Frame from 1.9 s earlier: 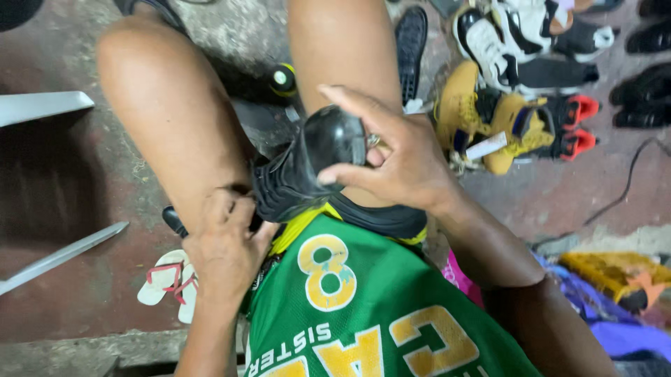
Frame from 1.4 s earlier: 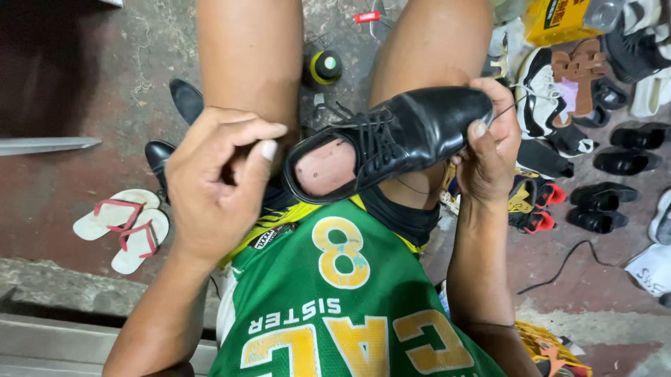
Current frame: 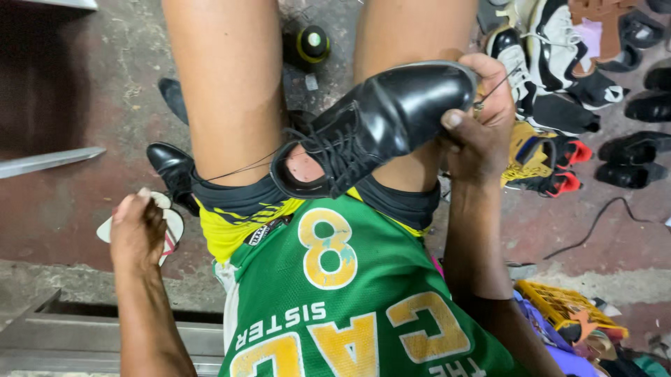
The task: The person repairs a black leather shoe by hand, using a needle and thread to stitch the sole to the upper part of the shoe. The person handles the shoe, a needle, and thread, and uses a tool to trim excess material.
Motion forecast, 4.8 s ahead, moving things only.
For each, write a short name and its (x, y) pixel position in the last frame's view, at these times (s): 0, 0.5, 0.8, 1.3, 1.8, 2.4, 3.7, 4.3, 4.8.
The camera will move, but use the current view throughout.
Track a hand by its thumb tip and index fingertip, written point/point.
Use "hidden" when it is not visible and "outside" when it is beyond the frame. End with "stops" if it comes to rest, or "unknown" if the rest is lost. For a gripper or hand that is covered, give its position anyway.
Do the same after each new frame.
black leather shoe: (372, 126) (381, 118) (375, 124) (370, 133) (343, 140) (349, 140) (369, 134) (363, 88) (310, 61)
wooden-handled stitching awl: (477, 105) (479, 115) (470, 112) (444, 140) (461, 159) (505, 129) (546, 120) (605, 164) (439, 42)
black stitching thread: (239, 170) (246, 168) (266, 168) (240, 185) (424, 135) (469, 121) hidden (476, 90) (447, 27)
left hand: (140, 193)/(136, 207) (307, 171)/(309, 154) (310, 177)/(311, 168) (292, 169)/(304, 162) (286, 171)/(288, 155) (276, 178)/(284, 153) (191, 141)/(119, 80) (395, 113)/outside outside
right hand: (447, 114)/(469, 62) (444, 118)/(464, 64) (426, 128)/(453, 68) (404, 159)/(440, 75) (421, 177)/(471, 77) (477, 130)/(474, 133) (565, 81)/(553, 87) (614, 142)/(601, 140) (444, 42)/(433, 33)

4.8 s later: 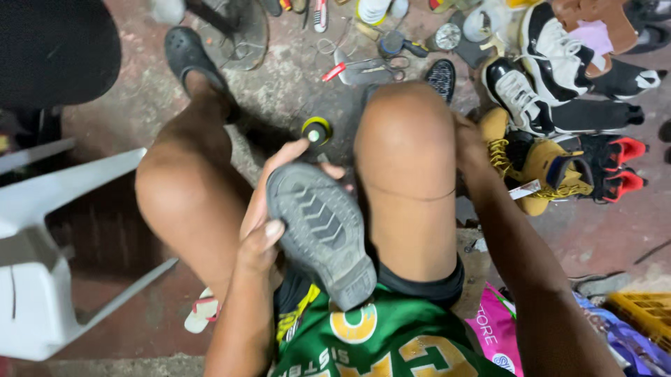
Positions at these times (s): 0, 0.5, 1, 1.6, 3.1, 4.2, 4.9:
black leather shoe: (321, 230) (292, 225) (312, 210) (345, 218) (352, 239) (352, 236) (371, 254)
wooden-handled stitching awl: (442, 139) (333, 82) stops
large metal scissors: (380, 69) (380, 69) (396, 54) hidden outside (334, 330) outside
black stitching thread: (411, 196) (411, 196) (411, 196) (411, 196) (324, 202) (244, 312) (244, 286)
left hand: (278, 226)/(304, 144) (267, 193)/(268, 141) (283, 168)/(286, 121) (286, 198)/(327, 137) (295, 212)/(293, 207) (191, 211)/(164, 185) (348, 299)/(358, 250)
right hand: (451, 123)/(440, 117) (401, 115)/(405, 109) (407, 80)/(411, 67) (435, 122)/(437, 117) (387, 234)/(398, 225) (455, 227)/(429, 221) (420, 286)/(395, 216)

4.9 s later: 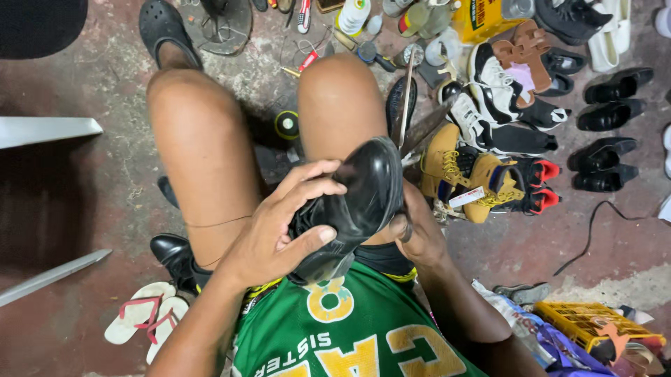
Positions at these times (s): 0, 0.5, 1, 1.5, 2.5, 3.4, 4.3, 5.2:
black leather shoe: (346, 207) (384, 148) (369, 164) (361, 161) (355, 169) (346, 131) (401, 138) (404, 143)
large metal scissors: (407, 131) (462, 112) (404, 124) hidden hidden (429, 188) (480, 230) (462, 210)
black stitching thread: (218, 223) (268, 227) (271, 229) (305, 188) (226, 209) stops
left hand: (330, 235)/(339, 190) (289, 241)/(287, 202) (286, 233)/(286, 223) (292, 191)/(296, 171) (393, 225)/(323, 163) (394, 205)/(320, 151) (408, 251)/(405, 229) (393, 237)/(363, 193)
right hand: (398, 223)/(367, 175) (465, 79)/(402, 73) (397, 96)/(348, 106) (383, 102)/(338, 112) (375, 116)/(340, 126) (405, 197)/(402, 189) (481, 262)/(509, 293) (457, 225)/(449, 228)

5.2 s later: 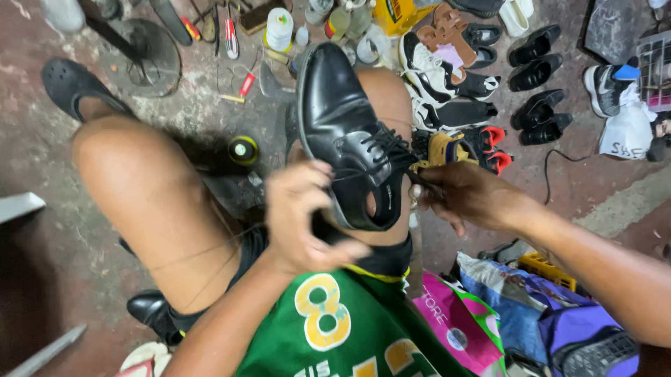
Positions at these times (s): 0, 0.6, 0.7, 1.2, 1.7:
black leather shoe: (349, 136) (206, 102) (167, 135) (169, 133) (185, 138)
large metal scissors: (421, 181) (425, 204) (424, 169) (322, 143) (296, 118)
left hand: (364, 224)/(325, 192) (164, 68)/(148, 43) (105, 82)/(79, 51) (141, 114)/(86, 98) (163, 140)/(117, 117)
right hand: (421, 196)/(416, 201) (467, 239)/(463, 241) (451, 212)/(447, 220) (319, 151)/(329, 150) (302, 139)/(309, 121)

